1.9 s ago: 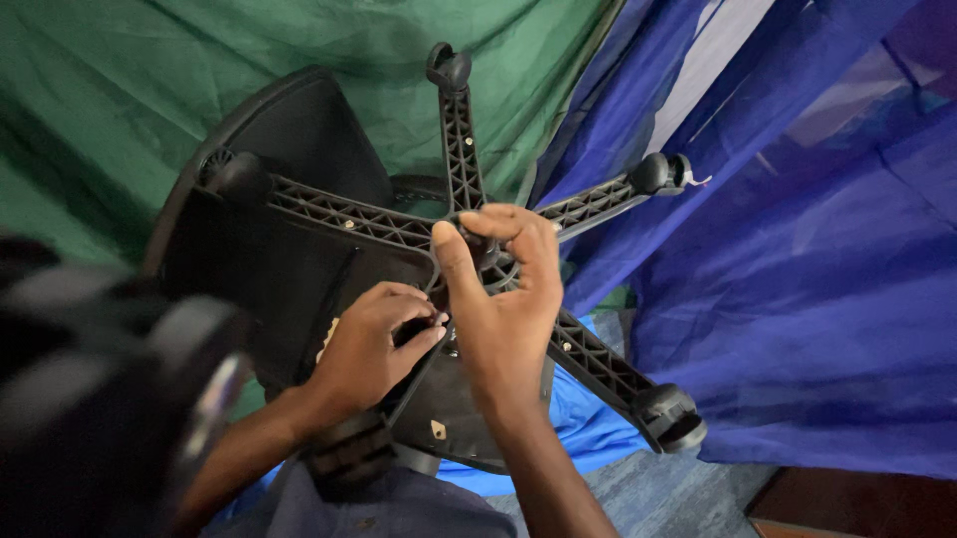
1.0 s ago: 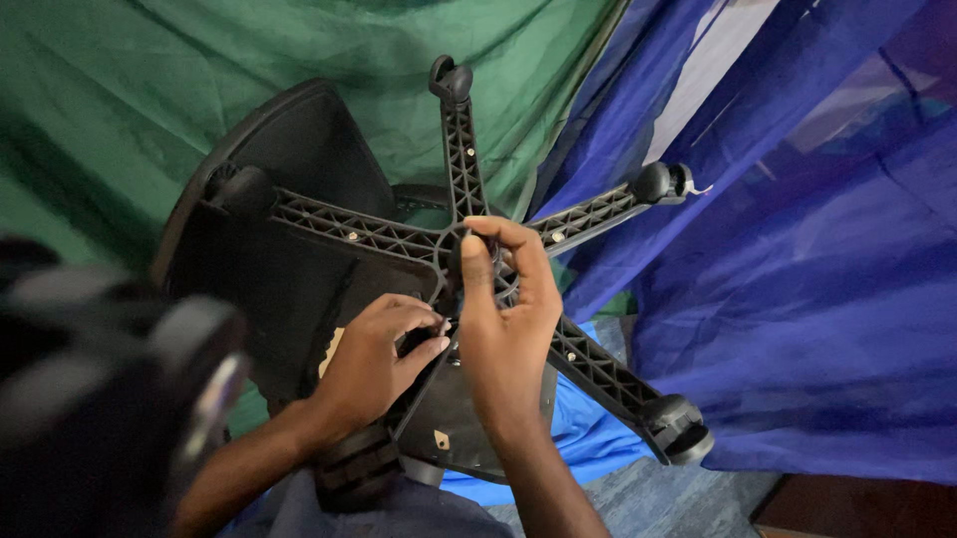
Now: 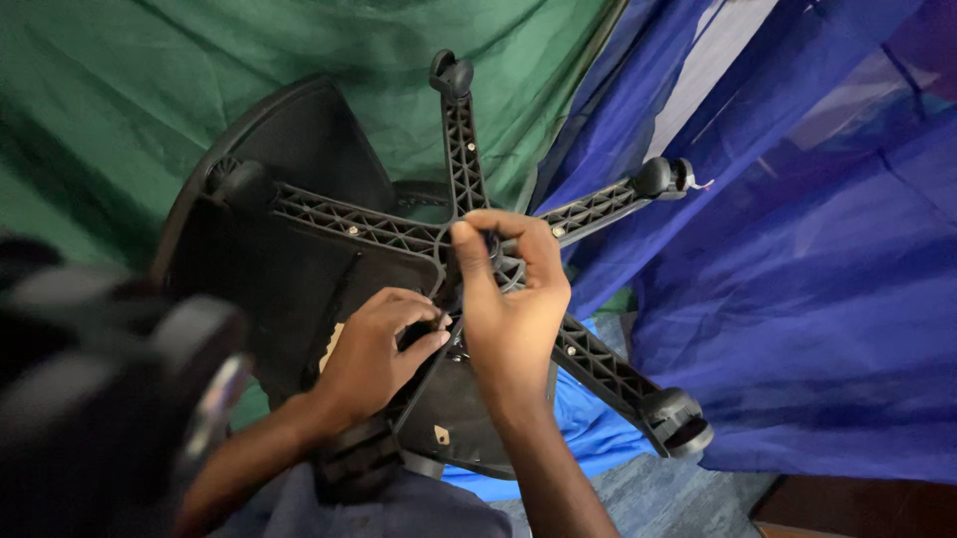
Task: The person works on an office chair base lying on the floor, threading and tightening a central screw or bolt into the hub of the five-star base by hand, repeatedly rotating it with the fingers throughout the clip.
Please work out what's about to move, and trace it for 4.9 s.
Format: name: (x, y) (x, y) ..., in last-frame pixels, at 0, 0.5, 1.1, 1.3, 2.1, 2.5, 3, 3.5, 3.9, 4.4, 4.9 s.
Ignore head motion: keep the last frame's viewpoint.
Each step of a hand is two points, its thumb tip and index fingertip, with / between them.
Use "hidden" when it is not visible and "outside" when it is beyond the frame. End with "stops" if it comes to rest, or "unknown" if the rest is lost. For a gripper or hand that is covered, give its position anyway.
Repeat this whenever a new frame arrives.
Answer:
black-handled screwdriver: (459, 260) (462, 265) (461, 261) (450, 258) (474, 259) (510, 247) (527, 244) (533, 250) (541, 243) (475, 255) (469, 247)
black five-star chair base with casters: (476, 257) (476, 257) (476, 257) (471, 253) (477, 238) (483, 225) (477, 224) (466, 223) (458, 229) (460, 230) (446, 233)
left hand: (445, 338)/(440, 319) (444, 340)/(441, 322) (445, 343)/(447, 321) (445, 339)/(447, 317) (453, 323)/(453, 307) (475, 306)/(471, 297) (494, 316)/(488, 291) (353, 278)/(343, 229) (369, 343)/(352, 281) (396, 339)/(407, 308) (386, 350)/(408, 313)
right hand: (464, 231)/(476, 221) (460, 229)/(479, 233) (446, 231)/(465, 226) (458, 232)/(459, 218) (479, 230)/(484, 218) (482, 226)/(505, 225) (505, 232)/(528, 219) (518, 245)/(540, 227) (527, 240)/(556, 219) (475, 251)/(496, 232) (471, 244)/(494, 220)

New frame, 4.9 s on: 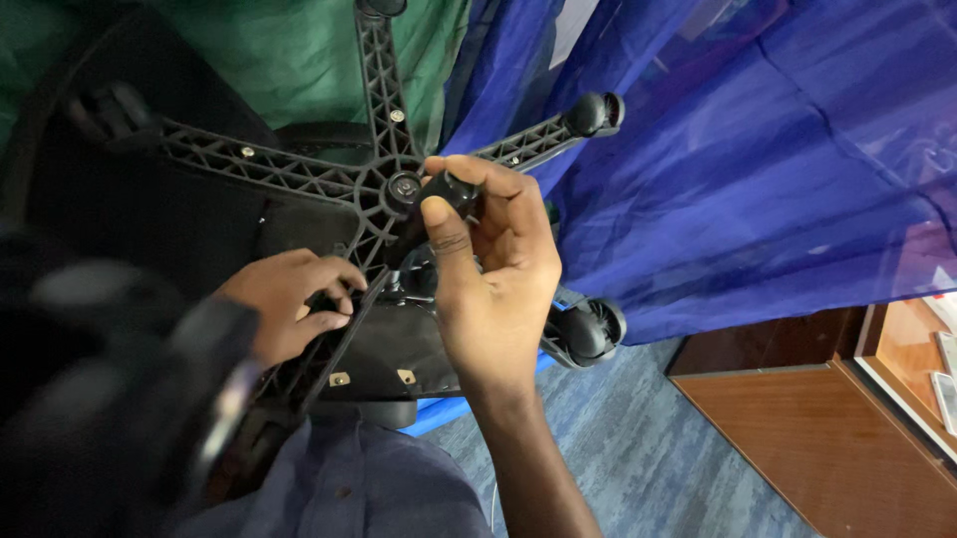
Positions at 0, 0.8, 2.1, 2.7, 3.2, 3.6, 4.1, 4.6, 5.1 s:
black-handled screwdriver: (431, 205) (412, 199) (441, 191) (438, 183) (408, 184) (372, 170) (353, 164) (348, 176) (349, 165)
left hand: (346, 326)/(361, 283) (348, 310)/(367, 258) (334, 269)/(315, 229) (354, 285)/(351, 261) (346, 290)/(340, 238) (347, 278)/(344, 250) (345, 280)/(348, 258) (352, 292)/(345, 267) (352, 283)/(343, 261)
right hand: (433, 201)/(453, 170) (405, 200)/(424, 164) (441, 180)/(466, 150) (443, 169)/(468, 140) (407, 177)/(422, 142) (364, 169)/(377, 125) (360, 154)/(349, 105) (357, 166)/(354, 120) (326, 167)/(339, 123)

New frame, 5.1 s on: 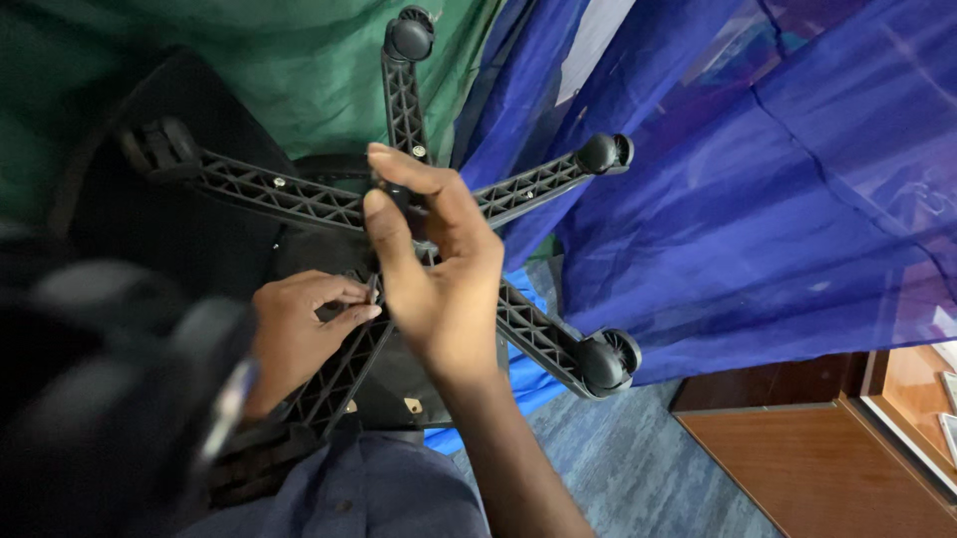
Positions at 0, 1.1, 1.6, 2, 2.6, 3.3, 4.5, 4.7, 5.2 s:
black-handled screwdriver: (392, 205) (402, 225) (413, 227) (414, 225) (422, 214) (403, 220) (416, 227) (432, 230) (441, 243)
small silver screw: (372, 305) hidden hidden hidden hidden hidden (387, 301) (389, 304) (402, 309)
left hand: (376, 309)/(369, 288) (381, 306)/(375, 283) (378, 308)/(375, 287) (383, 316)/(377, 289) (383, 309)/(378, 285) (377, 309)/(376, 286) (389, 312)/(388, 288) (392, 312)/(390, 293) (399, 322)/(403, 300)
right hand: (372, 207)/(385, 169) (371, 215)/(390, 186) (374, 205)/(398, 194) (374, 205)/(401, 196) (393, 199)/(407, 178) (365, 210)/(387, 195) (423, 209)/(431, 194) (400, 199)/(425, 192) (450, 211)/(467, 199)

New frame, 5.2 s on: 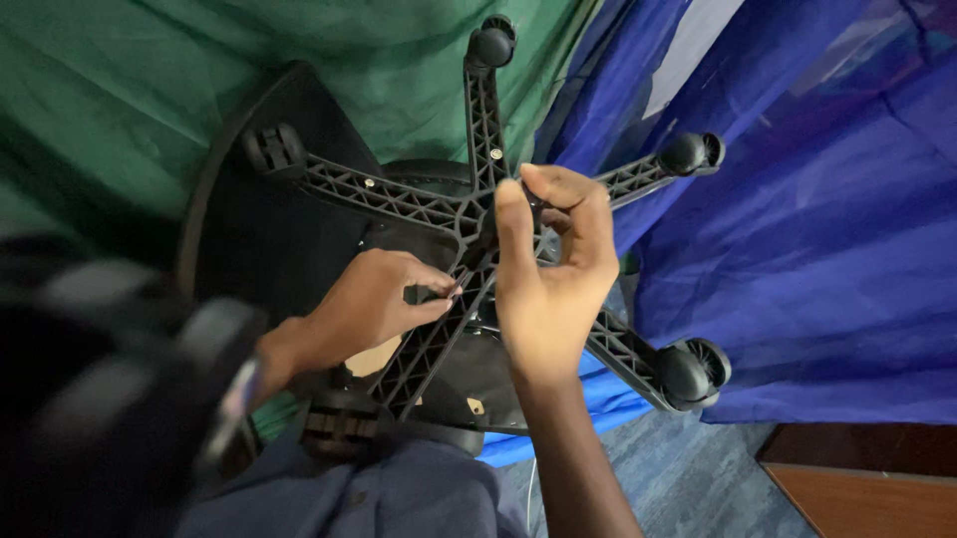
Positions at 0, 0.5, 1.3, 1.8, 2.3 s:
black-handled screwdriver: (493, 227) (475, 212) (472, 209) (487, 211) (482, 215)
right hand: (506, 194)/(524, 184) (470, 207)/(482, 188) (472, 200)/(488, 181) (459, 186)/(485, 180) (452, 186)/(481, 185)

